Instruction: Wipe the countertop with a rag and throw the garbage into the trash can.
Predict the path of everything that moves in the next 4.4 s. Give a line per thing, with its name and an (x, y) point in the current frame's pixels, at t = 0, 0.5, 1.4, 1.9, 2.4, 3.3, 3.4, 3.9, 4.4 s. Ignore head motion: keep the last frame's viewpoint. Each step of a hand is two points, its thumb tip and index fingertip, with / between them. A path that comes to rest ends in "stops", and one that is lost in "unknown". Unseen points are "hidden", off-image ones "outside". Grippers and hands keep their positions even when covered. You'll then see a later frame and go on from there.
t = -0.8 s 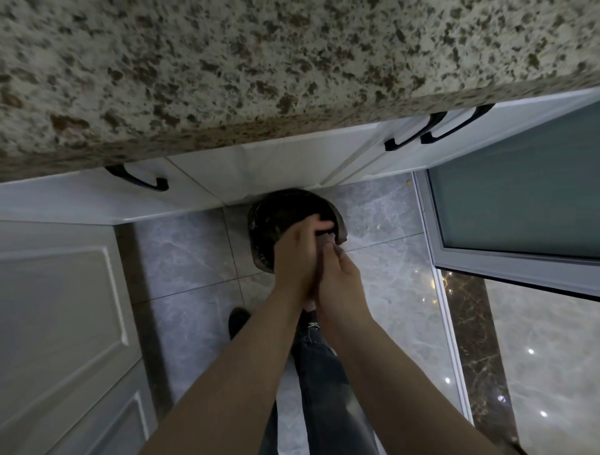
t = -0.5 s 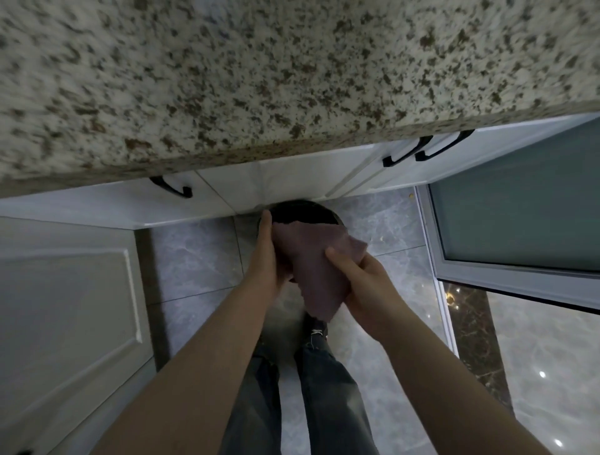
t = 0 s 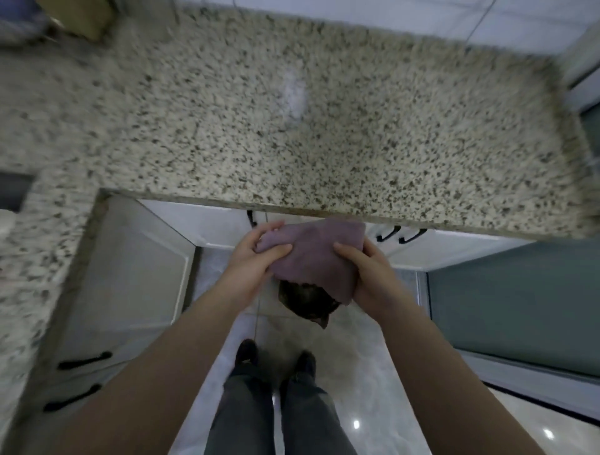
purple rag: (314, 255) (215, 263) outside outside outside (34, 223) (39, 223) (44, 227) (21, 225)
left hand: (289, 248)/(287, 225) (142, 229)/(218, 260) outside outside outside (28, 256)/(21, 225) (30, 242)/(22, 212) (64, 236)/(52, 205) (66, 210)/(77, 200)
right hand: (334, 245)/(332, 230) (217, 250)/(197, 208) outside outside outside (54, 238)/(82, 219) (67, 230)/(108, 220) (76, 244)/(91, 234) (170, 226)/(169, 225)

